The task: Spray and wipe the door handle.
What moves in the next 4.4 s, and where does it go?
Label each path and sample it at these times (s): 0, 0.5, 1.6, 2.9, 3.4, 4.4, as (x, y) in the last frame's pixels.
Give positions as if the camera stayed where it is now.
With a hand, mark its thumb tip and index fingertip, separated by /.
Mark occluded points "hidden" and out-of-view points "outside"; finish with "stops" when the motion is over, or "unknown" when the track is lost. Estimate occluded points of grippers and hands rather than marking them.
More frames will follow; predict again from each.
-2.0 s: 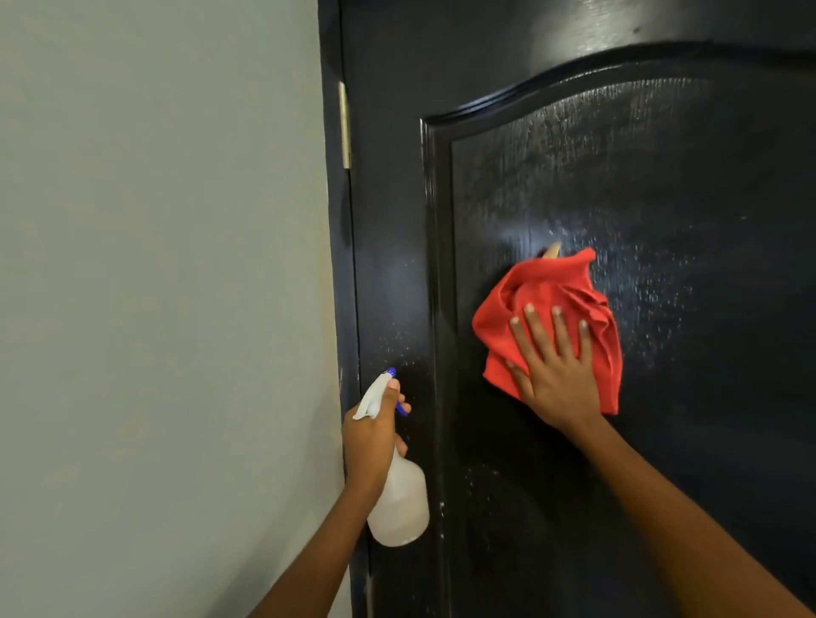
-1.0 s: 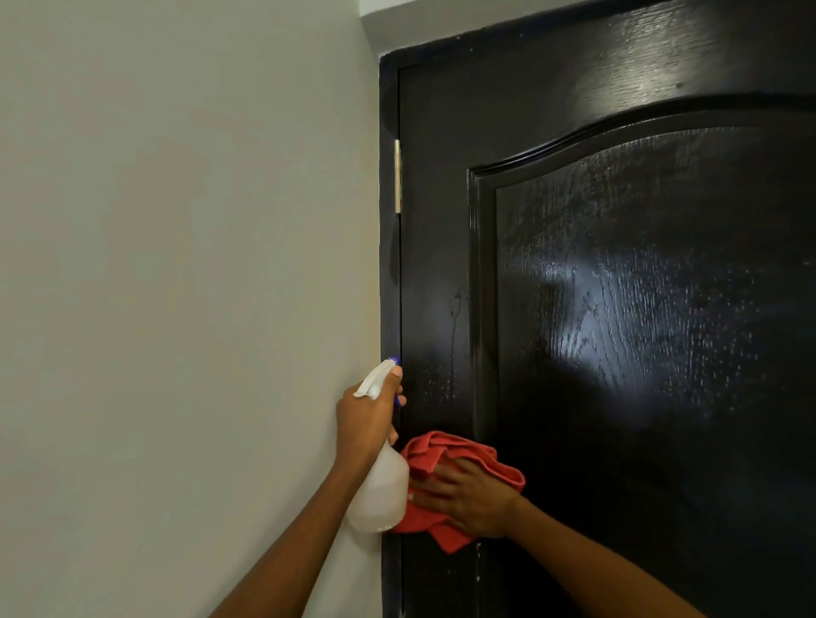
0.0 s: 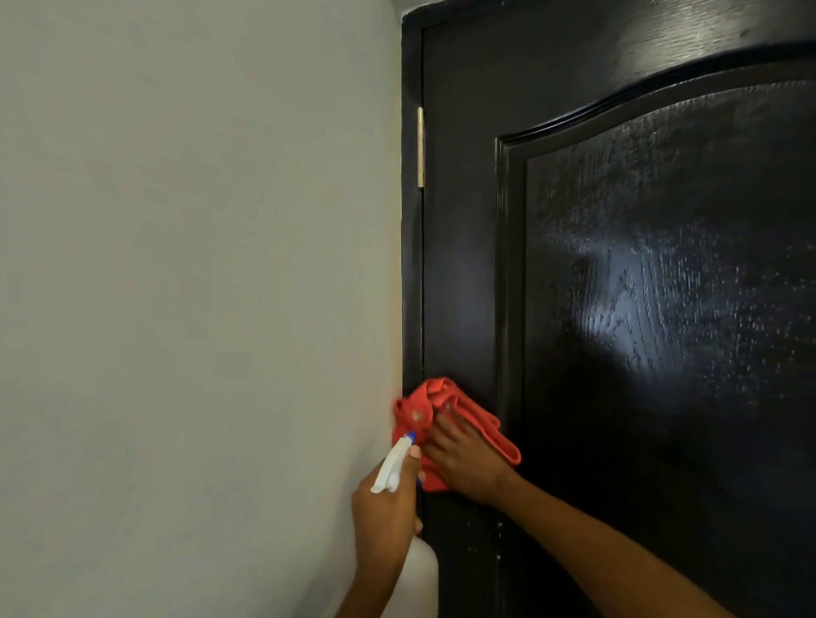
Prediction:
white spray bottle with blue nozzle: (411, 548) (404, 616) outside outside outside outside
red cleaning cloth: (450, 431) (464, 301) (511, 407) (565, 590) (617, 559) outside
left hand: (406, 455)/(410, 467) (411, 499)/(417, 517) (440, 579)/(439, 596) (478, 600)/(472, 606) outside outside
right hand: (449, 492)/(422, 455) (445, 338)/(441, 303) (492, 433)/(490, 396) outside/(531, 581) (613, 579)/(597, 543) outside

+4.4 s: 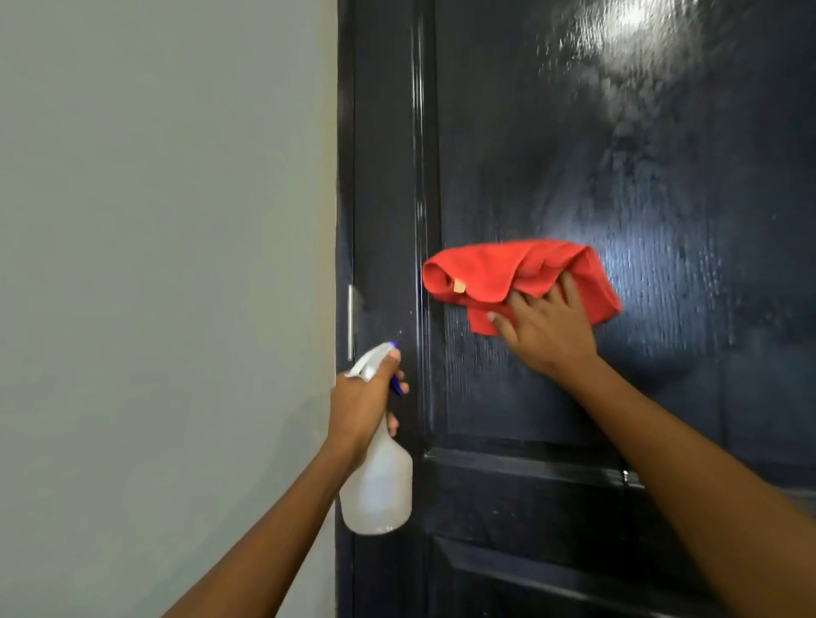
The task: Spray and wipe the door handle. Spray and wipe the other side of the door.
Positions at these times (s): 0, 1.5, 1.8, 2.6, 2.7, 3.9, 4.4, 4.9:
white spray bottle with blue nozzle: (379, 459) (375, 465) (360, 494) (373, 483) (368, 479) (342, 454) (320, 479) (302, 510)
red cleaning cloth: (523, 283) (536, 319) (527, 459) (525, 313) (524, 313) (515, 333) (498, 328) (401, 349)
left hand: (393, 346)/(404, 365) (408, 344)/(419, 357) (392, 374)/(400, 383) (404, 371)/(417, 393) (397, 369)/(411, 393) (342, 350)/(347, 371) (334, 373)/(338, 395) (320, 395)/(329, 428)
right hand: (495, 311)/(509, 283) (516, 336)/(497, 309) (518, 404)/(519, 418) (485, 328)/(512, 267) (478, 325)/(501, 266) (473, 344)/(471, 298) (455, 336)/(452, 295) (366, 378)/(359, 341)

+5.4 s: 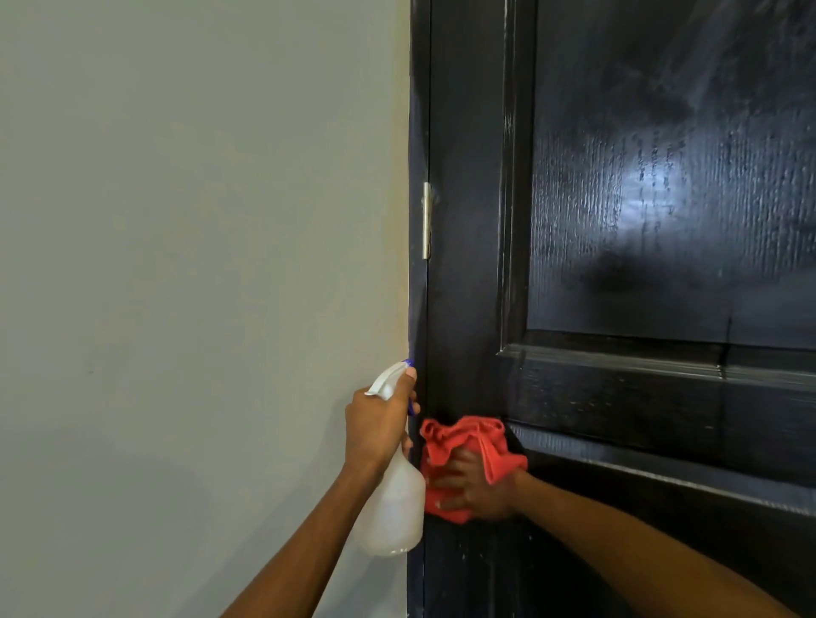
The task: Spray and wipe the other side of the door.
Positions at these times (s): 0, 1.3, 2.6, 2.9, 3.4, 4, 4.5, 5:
white spray bottle with blue nozzle: (395, 475) (438, 407) (458, 448) (452, 440) (450, 446) (448, 456) (438, 456) (498, 447)
red cleaning cloth: (468, 464) (566, 335) (660, 365) (623, 301) (592, 331) (605, 372) (556, 379) (713, 378)
left hand: (407, 371)/(412, 402) (452, 299)/(452, 324) (474, 344)/(476, 369) (473, 342)/(471, 362) (473, 349)/(466, 374) (471, 357)/(466, 377) (461, 352)/(458, 373) (529, 340)/(527, 367)
right hand: (485, 518)/(455, 508) (535, 376)/(512, 347) (610, 379)/(586, 334) (561, 301)/(564, 256) (538, 354)/(525, 312) (567, 400)/(543, 361) (505, 397)/(495, 347) (657, 384)/(639, 333)

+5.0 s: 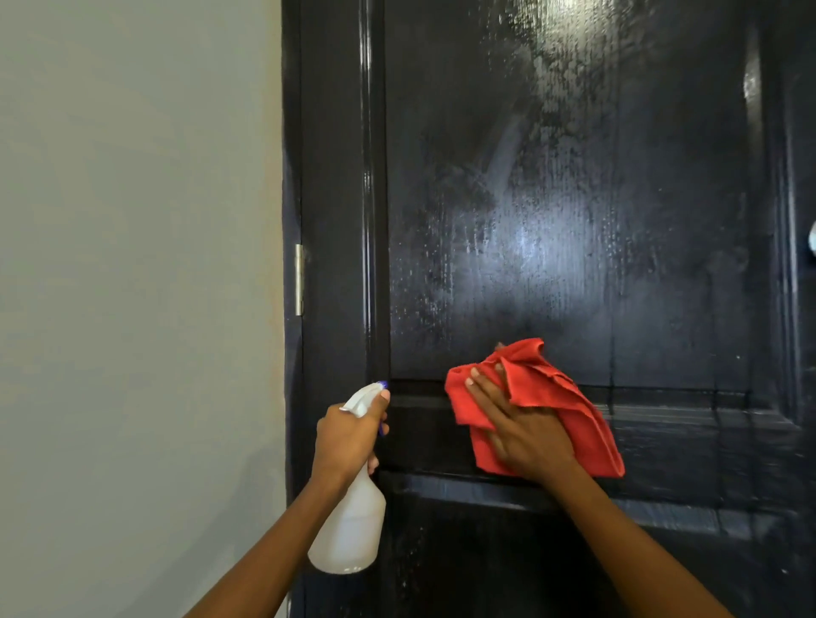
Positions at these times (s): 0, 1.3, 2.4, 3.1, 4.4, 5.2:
white spray bottle with blue nozzle: (356, 496) (505, 428) (564, 482) (571, 498) (650, 415) (639, 337)
red cleaning cloth: (534, 410) (765, 335) (740, 445) (737, 464) outside (774, 162)
left hand: (385, 390)/(386, 415) (531, 333)/(536, 358) (590, 379)/(598, 396) (599, 392)/(608, 415) (693, 303)/(696, 319) (691, 230)/(691, 253)
right hand: (497, 419)/(481, 376) (693, 299)/(732, 266) (651, 443)/(659, 389) (663, 465)/(662, 408) (746, 321)/(770, 275) (730, 136)/(762, 96)

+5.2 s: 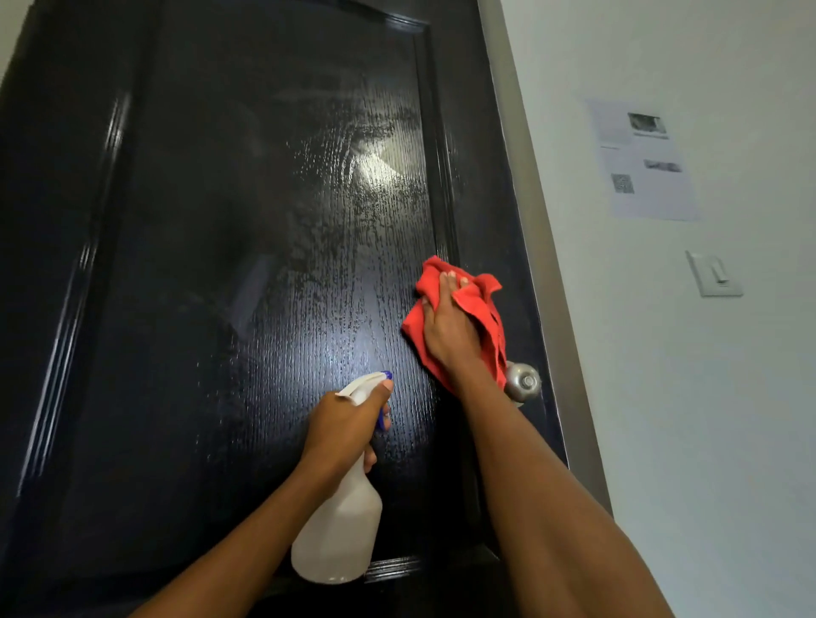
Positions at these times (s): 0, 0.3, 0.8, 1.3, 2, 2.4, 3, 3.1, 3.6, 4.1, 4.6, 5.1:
white spray bottle with blue nozzle: (347, 493) (358, 503) (372, 568) (391, 598) (404, 562) (406, 607) outside outside outside outside outside outside
red cleaning cloth: (459, 322) (465, 379) (530, 493) (533, 494) (552, 441) (549, 539) outside outside (513, 590) outside outside outside
left hand: (388, 381)/(393, 401) (395, 390)/(399, 412) (416, 443)/(421, 462) (432, 467)/(436, 475) (445, 443)/(448, 457) (444, 483)/(446, 503) (420, 574)/(426, 607) (415, 593)/outside outside outside outside outside
right hand: (429, 300)/(448, 275) (431, 358)/(452, 328) (494, 458)/(522, 430) (490, 476)/(502, 433) (525, 421)/(549, 378) (500, 505)/(515, 462) outside outside (472, 596)/(501, 553) outside/(414, 586) outside outside

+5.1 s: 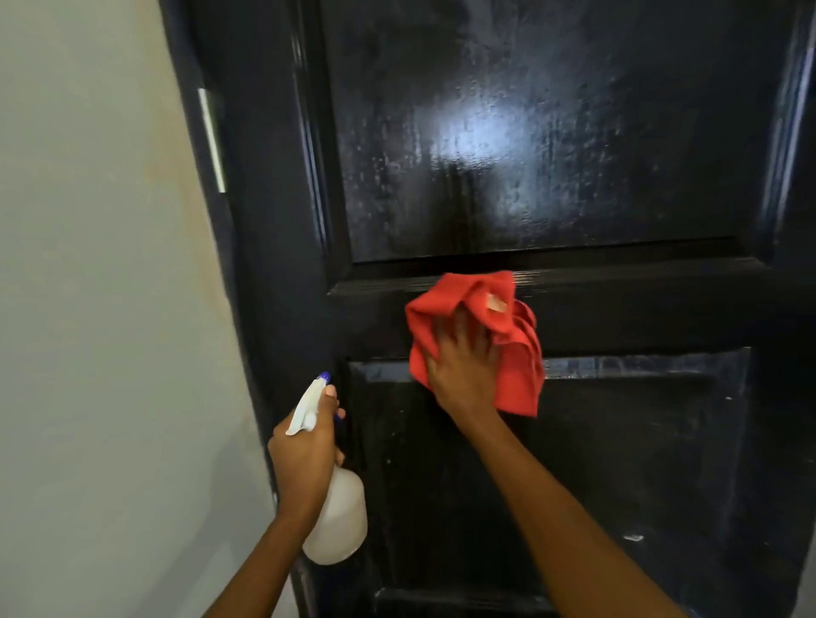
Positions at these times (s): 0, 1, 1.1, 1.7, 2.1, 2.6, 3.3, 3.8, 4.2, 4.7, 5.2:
white spray bottle with blue nozzle: (335, 489) (300, 550) (301, 545) (318, 501) (295, 524) (347, 522) (377, 534) (460, 519) (462, 547) (393, 516) (365, 526)
red cleaning cloth: (478, 339) (504, 399) (511, 404) (495, 410) (398, 396) (512, 402) (609, 402) (578, 428) (546, 476) (488, 527) (482, 530)
left hand: (324, 391)/(338, 406) (298, 443)/(305, 453) (304, 439)/(312, 451) (316, 407)/(325, 423) (291, 429)/(301, 438) (355, 425)/(363, 436) (398, 437)/(406, 444) (492, 433)/(487, 428) (531, 487)/(506, 429) (451, 446)/(459, 414) (428, 451)/(435, 422)
right hand: (430, 351)/(436, 319) (459, 418)/(466, 396) (463, 414)/(477, 390) (450, 426)/(454, 397) (363, 422)/(361, 395) (480, 418)/(484, 394) (554, 392)/(594, 383) (561, 396)/(558, 388) (505, 443)/(503, 447) (546, 456)/(538, 475) (525, 487)/(555, 425)

